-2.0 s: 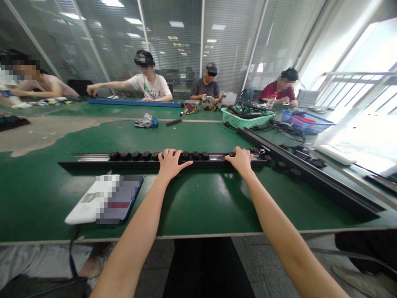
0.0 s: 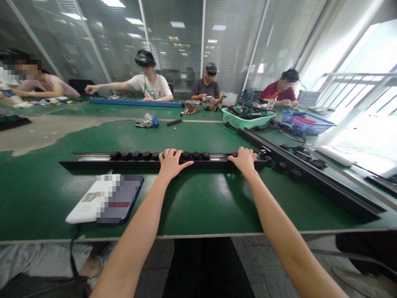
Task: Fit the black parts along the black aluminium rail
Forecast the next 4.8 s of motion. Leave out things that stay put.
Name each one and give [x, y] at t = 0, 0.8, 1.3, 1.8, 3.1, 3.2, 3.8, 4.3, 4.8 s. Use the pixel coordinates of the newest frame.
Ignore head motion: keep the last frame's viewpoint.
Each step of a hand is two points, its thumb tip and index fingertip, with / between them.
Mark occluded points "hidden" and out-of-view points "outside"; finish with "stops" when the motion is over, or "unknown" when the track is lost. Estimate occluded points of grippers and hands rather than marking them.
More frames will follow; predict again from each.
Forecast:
black roller slider block: [238, 155] [240, 155] [240, 154] [242, 154] [245, 155] stops
right hand: [231, 156]/[238, 154] [234, 156]/[240, 153] [235, 155]/[238, 154] [237, 155]/[243, 154] [240, 155]/[244, 155] [241, 155]/[245, 155] [241, 155]/[248, 155] [241, 155]/[253, 154] [241, 155]/[250, 158]

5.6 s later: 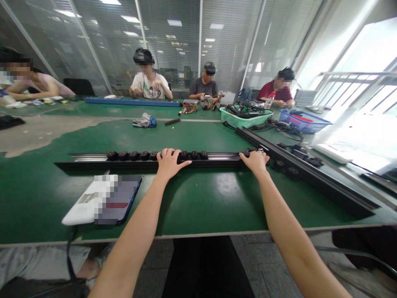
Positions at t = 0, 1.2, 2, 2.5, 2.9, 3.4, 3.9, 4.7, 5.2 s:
black roller slider block: [247, 154] [249, 154] [251, 154] [252, 153] [253, 153] [254, 153] stops
right hand: [241, 154]/[250, 158] [242, 154]/[251, 157] [244, 154]/[252, 158] [245, 154]/[254, 157] [247, 153]/[255, 157] [248, 154]/[257, 157] [249, 153]/[258, 156] stops

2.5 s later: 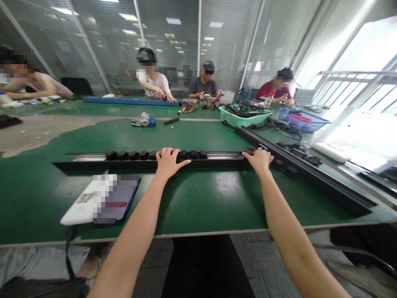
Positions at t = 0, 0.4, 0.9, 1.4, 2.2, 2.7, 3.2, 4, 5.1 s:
black roller slider block: [251, 152] [252, 152] [253, 152] [254, 152] [255, 152] [256, 152] [257, 153] [260, 153] [262, 153]
right hand: [244, 153]/[253, 156] [246, 153]/[254, 156] [247, 153]/[256, 156] [248, 152]/[257, 155] [249, 153]/[259, 155] [250, 153]/[260, 156] [251, 153]/[261, 156] [251, 152]/[262, 156] [256, 152]/[263, 153]

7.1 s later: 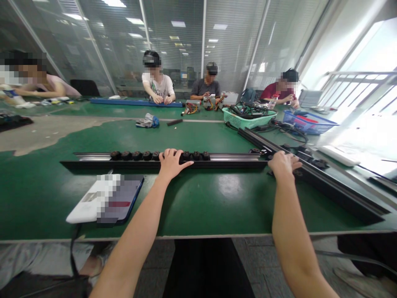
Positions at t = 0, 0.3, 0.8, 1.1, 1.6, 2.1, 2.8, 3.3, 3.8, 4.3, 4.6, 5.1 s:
right hand: [260, 151]/[267, 145] [211, 156]/[211, 147] [206, 160]/[198, 154] [207, 160]/[197, 154] [208, 160]/[197, 154] [211, 159]/[199, 154] [207, 156]/[206, 151] [209, 156]/[207, 151] [209, 156]/[208, 152] [209, 156]/[208, 152] [210, 156]/[211, 150] [210, 156]/[210, 155]

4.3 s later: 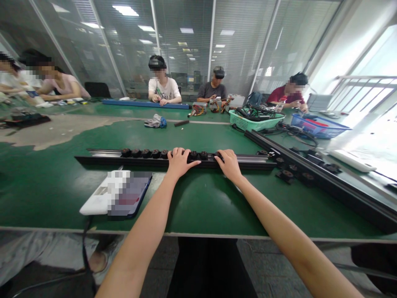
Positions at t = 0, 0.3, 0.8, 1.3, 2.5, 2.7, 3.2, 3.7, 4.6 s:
right hand: [217, 156]/[216, 152] [217, 156]/[218, 150] [217, 156]/[218, 155] [218, 156]/[217, 153] [221, 156]/[220, 153] [221, 156]/[220, 153] [222, 156]/[221, 153] [222, 156]/[224, 151] [223, 156]/[224, 155]

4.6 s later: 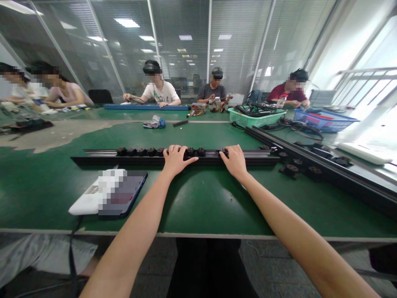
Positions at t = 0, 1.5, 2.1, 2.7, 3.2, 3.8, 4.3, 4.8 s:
right hand: [221, 152]/[222, 151] [224, 151]/[224, 152] [225, 151]/[226, 152] [227, 152]/[227, 152] stops

